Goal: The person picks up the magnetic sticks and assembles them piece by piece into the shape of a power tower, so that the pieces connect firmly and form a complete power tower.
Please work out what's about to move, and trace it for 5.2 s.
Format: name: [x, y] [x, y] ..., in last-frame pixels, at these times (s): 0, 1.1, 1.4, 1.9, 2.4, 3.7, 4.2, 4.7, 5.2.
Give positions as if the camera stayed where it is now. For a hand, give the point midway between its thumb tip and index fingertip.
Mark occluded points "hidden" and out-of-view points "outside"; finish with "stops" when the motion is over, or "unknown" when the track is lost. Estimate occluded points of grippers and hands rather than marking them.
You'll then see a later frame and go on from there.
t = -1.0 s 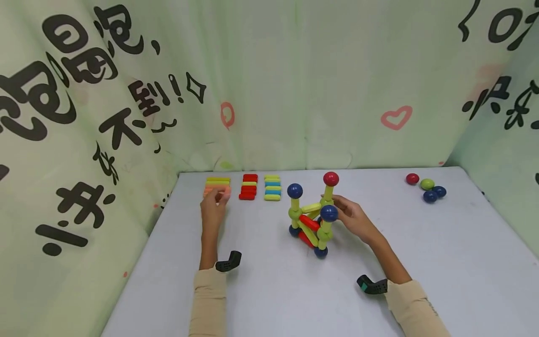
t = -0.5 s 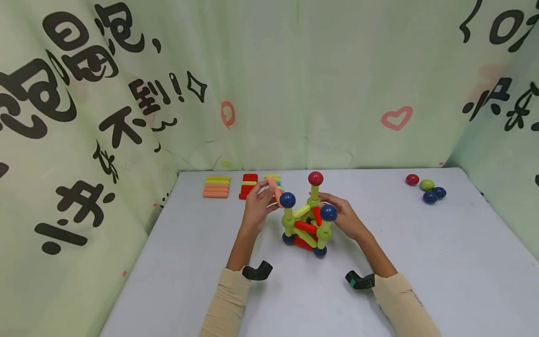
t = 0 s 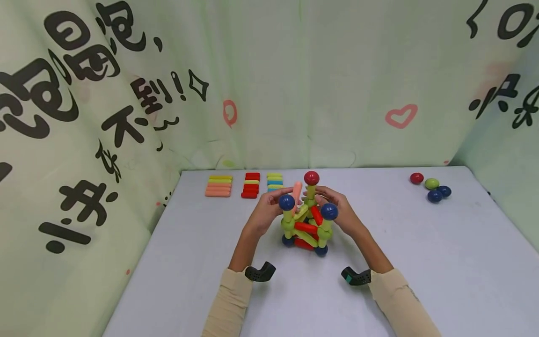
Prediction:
magnetic stick and ball tower: [307, 220] [317, 220] [318, 221] [319, 223] [315, 221] [315, 220] [318, 216] [318, 208] [312, 207]
long pink magnetic stick: [297, 193] [317, 198] [319, 198] [321, 201] [316, 203] [317, 202] [324, 199] [328, 195] hidden
long pink magnetic stick: [218, 194] [218, 194] [220, 193] [221, 203] [281, 205] [299, 201] [307, 194] [312, 190] [306, 188]
long pink magnetic stick: [219, 189] [219, 189] [219, 189] [219, 189] [219, 189] [219, 189] [222, 192] [262, 204] [302, 210]
left hand: [301, 194] [230, 198] [228, 195] [231, 203] [289, 202] [242, 190] [228, 193] [270, 204] [308, 207]
right hand: [319, 193] [336, 202] [339, 219] [331, 232] [321, 236] [323, 238] [327, 236] [331, 236] [321, 239]

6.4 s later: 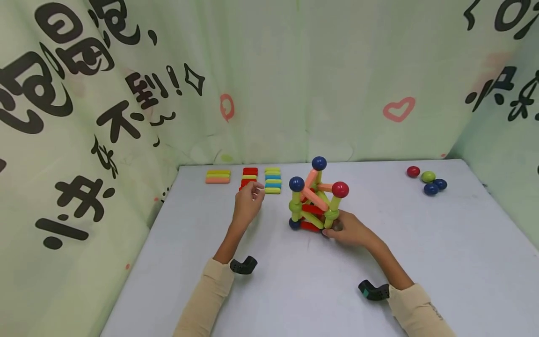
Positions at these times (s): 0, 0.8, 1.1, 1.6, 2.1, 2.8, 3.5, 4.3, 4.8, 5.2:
magnetic stick and ball tower: [316, 200] [318, 200] [318, 200] [317, 201] [317, 200] [317, 199] [315, 213] stops
long pink magnetic stick: [310, 181] [311, 180] [311, 180] [312, 179] [312, 181] [313, 182] [304, 209] stops
long pink magnetic stick: [315, 199] [318, 199] [318, 199] [318, 200] [317, 199] [318, 199] [326, 208] hidden hidden [329, 206]
short yellow magnetic stick: [273, 191] [273, 196] [282, 178] [299, 166] [311, 175] [309, 174] [306, 195] stops
short blue magnetic stick: [273, 185] [273, 185] [273, 185] [273, 185] [273, 185] [273, 185] [284, 177] [311, 163] [319, 176] [317, 179]
left hand: [272, 188] [280, 197] [290, 181] [303, 167] [311, 171] [283, 183] [291, 179] [311, 163] [321, 173] [305, 160]

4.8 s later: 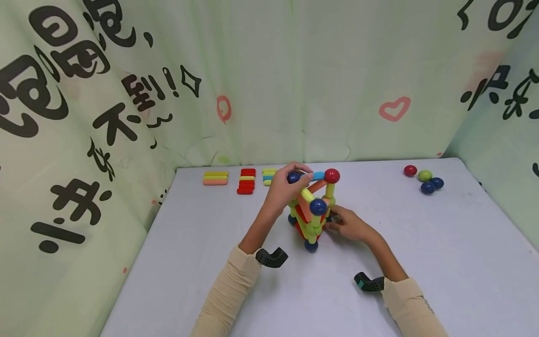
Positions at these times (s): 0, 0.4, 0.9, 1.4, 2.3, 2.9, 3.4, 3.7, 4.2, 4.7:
long pink magnetic stick: hidden [326, 206] [322, 209] [322, 210] [322, 209] [325, 210] [322, 208] [316, 212] [313, 211] [310, 210]
short yellow magnetic stick: [307, 196] [304, 194] [301, 192] [301, 192] hidden hidden hidden hidden [302, 180] [300, 181]
short yellow magnetic stick: [273, 183] [273, 183] [273, 183] [275, 193] [312, 187] [321, 196] [319, 195] [311, 196] [316, 197] [311, 196]
left hand: [318, 173] [302, 161] [278, 183] [283, 193] [321, 189] [330, 194] [328, 196] [326, 197] [337, 185] [304, 170]
right hand: [330, 217] [326, 220] [323, 224] [322, 224] [322, 222] [322, 222] [331, 227] [328, 232] [323, 229] [324, 237]

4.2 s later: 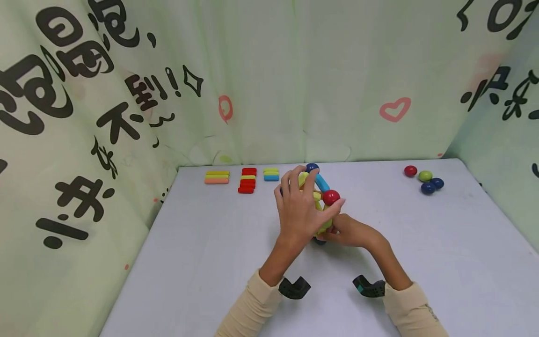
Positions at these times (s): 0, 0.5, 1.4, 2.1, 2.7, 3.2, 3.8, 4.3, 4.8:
short red magnetic stick: [246, 191] [246, 191] [246, 194] [293, 154] [312, 152] stops
short red magnetic stick: [248, 186] [248, 186] [248, 186] [248, 186] [248, 186] [248, 186] [258, 185] [299, 165] [334, 173]
left hand: [336, 184] [304, 169] [254, 193] [301, 157] [317, 154] [264, 173] [269, 189] [309, 169] [341, 176]

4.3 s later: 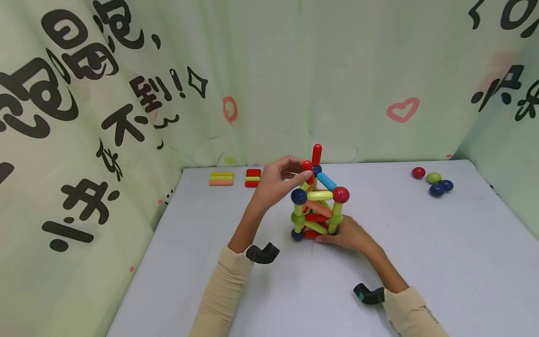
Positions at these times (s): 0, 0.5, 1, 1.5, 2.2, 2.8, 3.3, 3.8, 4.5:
short red magnetic stick: [308, 171] [345, 179] stops
short red magnetic stick: [251, 184] [251, 184] [251, 184] [251, 184] [260, 193] [288, 181] [298, 185] stops
dark blue magnetic ball: [436, 190] [436, 190] [436, 190] [436, 190] [436, 190] [436, 190] [436, 190] [436, 190] [412, 190]
left hand: [315, 171] [348, 178] [288, 157] [262, 183] [271, 194] [297, 178] [306, 183] [308, 188] [318, 188]
right hand: [323, 224] [324, 225] [324, 224] [323, 225] [324, 224] [324, 224] [334, 226] [428, 182] [410, 186]

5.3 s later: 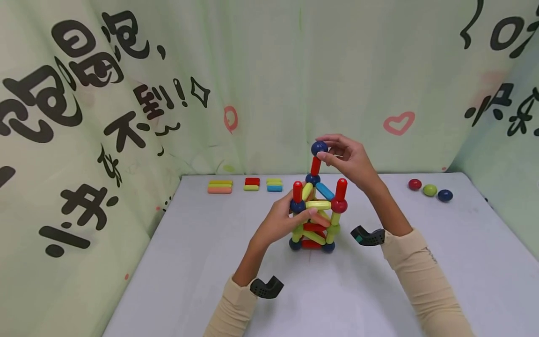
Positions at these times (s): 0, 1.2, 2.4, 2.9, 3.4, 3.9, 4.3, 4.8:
short yellow magnetic stick: [307, 191] [306, 191] [306, 192] [306, 193] [307, 197] [307, 202] stops
short yellow magnetic stick: [318, 205] [318, 205] [317, 205] [318, 206] [321, 212] [330, 207] stops
short red magnetic stick: [316, 166] [316, 165] [315, 166] [313, 167] [304, 173] stops
short red magnetic stick: [341, 189] [340, 188] [341, 189] [342, 191] [341, 191] [344, 181] stops
short red magnetic stick: [297, 191] [297, 192] [297, 192] [297, 194] [302, 206] [317, 206] [323, 204] [322, 205]
dark blue magnetic ball: [319, 149] [318, 148] [319, 149] [315, 150] [307, 155] stops
red magnetic ball: [414, 184] hidden [349, 168] [346, 173] [345, 174] [347, 165] stops
green magnetic ball: [430, 190] [430, 190] [430, 190] [430, 190] [415, 192] [406, 193] [391, 168] [330, 185]
left hand: [320, 199] [305, 201] [304, 201] [304, 202] [313, 213] [318, 212] stops
right hand: [326, 148] [411, 184] [354, 168] [368, 164] [427, 177] [406, 189] [392, 166] [337, 186]

